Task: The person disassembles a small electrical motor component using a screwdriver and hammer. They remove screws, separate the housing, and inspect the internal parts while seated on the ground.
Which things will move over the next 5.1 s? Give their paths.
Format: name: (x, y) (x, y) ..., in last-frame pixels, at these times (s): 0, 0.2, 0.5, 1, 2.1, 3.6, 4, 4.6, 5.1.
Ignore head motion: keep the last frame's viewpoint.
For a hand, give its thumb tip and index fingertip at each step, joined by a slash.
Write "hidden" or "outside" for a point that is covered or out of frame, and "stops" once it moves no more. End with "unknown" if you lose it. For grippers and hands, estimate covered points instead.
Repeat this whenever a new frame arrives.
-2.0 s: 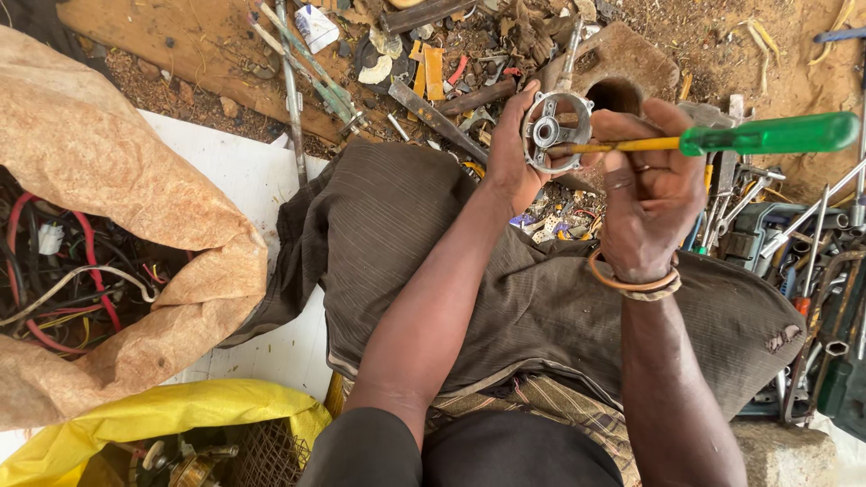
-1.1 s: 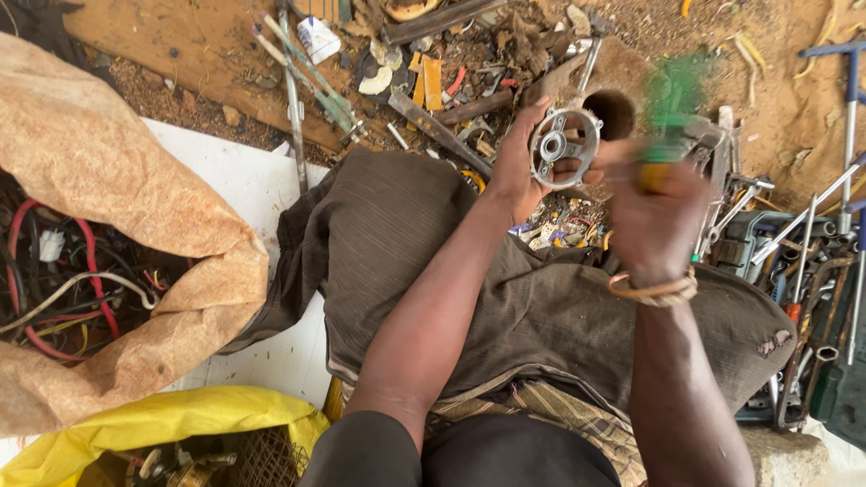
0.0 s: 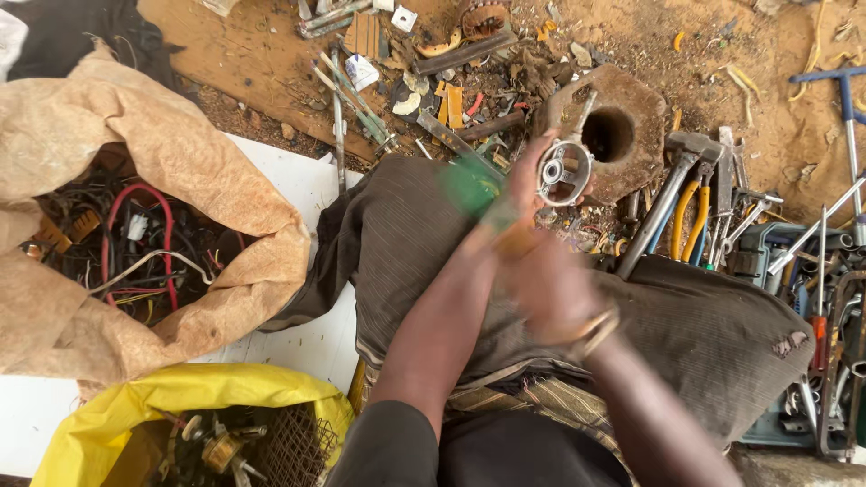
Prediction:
round silver motor housing with shaft: (563, 172) (549, 178) (546, 174) (545, 151) (550, 153) (534, 151) (533, 149) (567, 152) (570, 170)
green-handled screwdriver with yellow shaft: (498, 216) (364, 379) (609, 236) (546, 232) stops
silver spanner: hidden hidden hidden hidden hidden (742, 250) (829, 231) (607, 186) (607, 187)
left hand: (549, 133)/(580, 147) (529, 134)/(576, 159) (527, 134)/(563, 152) (563, 173)/(544, 111) (556, 180)/(559, 124) (534, 182)/(545, 124) (538, 181)/(546, 120) (587, 174)/(564, 130) (569, 169)/(571, 167)
right hand: (495, 270)/(495, 264) (407, 387)/(392, 341) (596, 253)/(596, 228) (585, 249)/(594, 223) (616, 209)/(623, 209) (776, 269)/(763, 257) (811, 256)/(804, 239) (618, 205)/(619, 195) (612, 202)/(617, 186)

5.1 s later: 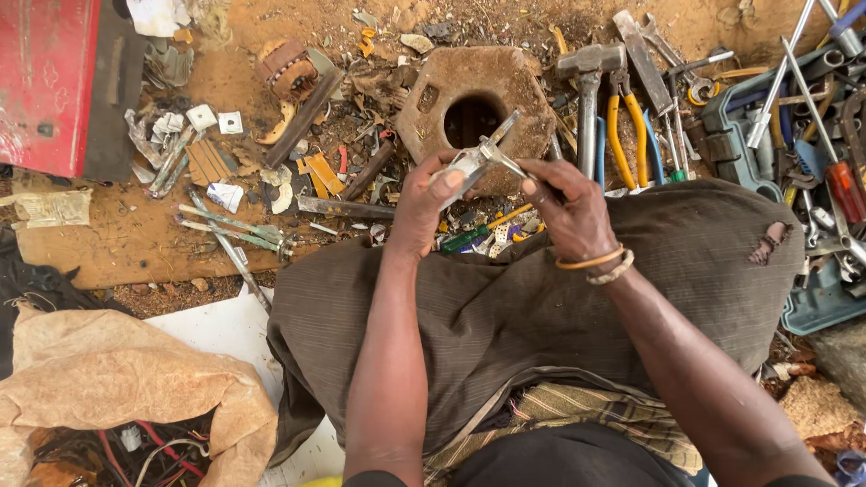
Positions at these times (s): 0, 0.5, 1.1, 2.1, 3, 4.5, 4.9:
round silver motor housing with shaft: (463, 172) (445, 173) (431, 179) (413, 182) (409, 177) (411, 165) (407, 170)
silver spanner: (511, 165) (691, 81) (681, 93) stops
silver spanner: hidden hidden hidden hidden hidden (830, 307) (838, 241)
left hand: (454, 180)/(468, 161) (462, 184)/(436, 160) (457, 190)/(420, 170) (444, 187)/(399, 168) (441, 181)/(393, 165) (440, 173)/(398, 153) (430, 171)/(399, 145)
right hand: (520, 184)/(519, 160) (686, 101)/(699, 75) (765, 271)/(771, 265) outside (836, 169)/(839, 172) (864, 349)/(832, 348) (854, 318)/(846, 297)

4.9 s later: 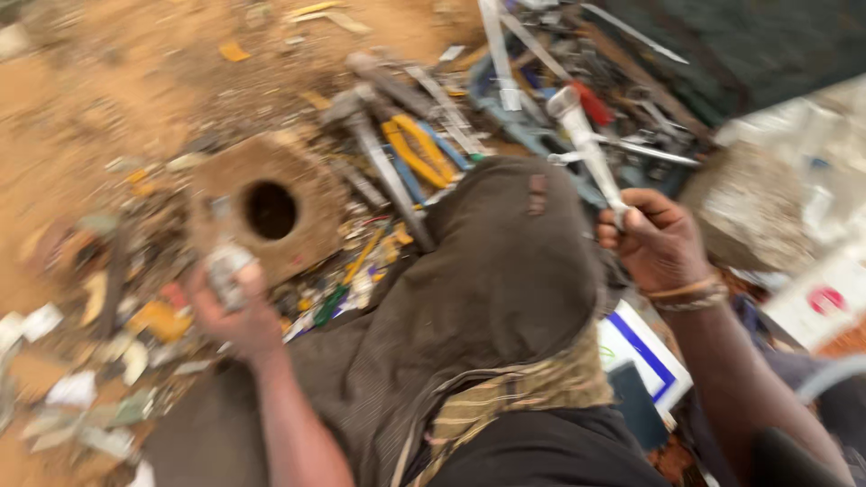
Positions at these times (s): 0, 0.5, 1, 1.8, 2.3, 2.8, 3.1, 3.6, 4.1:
round silver motor housing with shaft: (230, 277) (269, 262) (287, 260) (318, 234) (322, 194) (305, 197) (311, 196) (302, 186) (291, 199)
silver spanner: (591, 156) (352, 199) (325, 227) (353, 211) (366, 180) (368, 174) (360, 165) (332, 153) (323, 190)
left hand: (250, 269)/(212, 259) (288, 264)/(260, 244) (314, 262)/(268, 243) (339, 235)/(300, 218) (350, 199)/(288, 171) (355, 211)/(292, 167) (353, 215)/(292, 166) (332, 214)/(296, 170) (302, 190)/(285, 178)
right hand: (633, 209)/(621, 195) (385, 184)/(371, 190) (326, 239)/(315, 209) (371, 228)/(365, 206) (384, 193)/(373, 181) (393, 183)/(380, 165) (380, 159)/(371, 157) (345, 142)/(341, 149) (356, 203)/(330, 183)

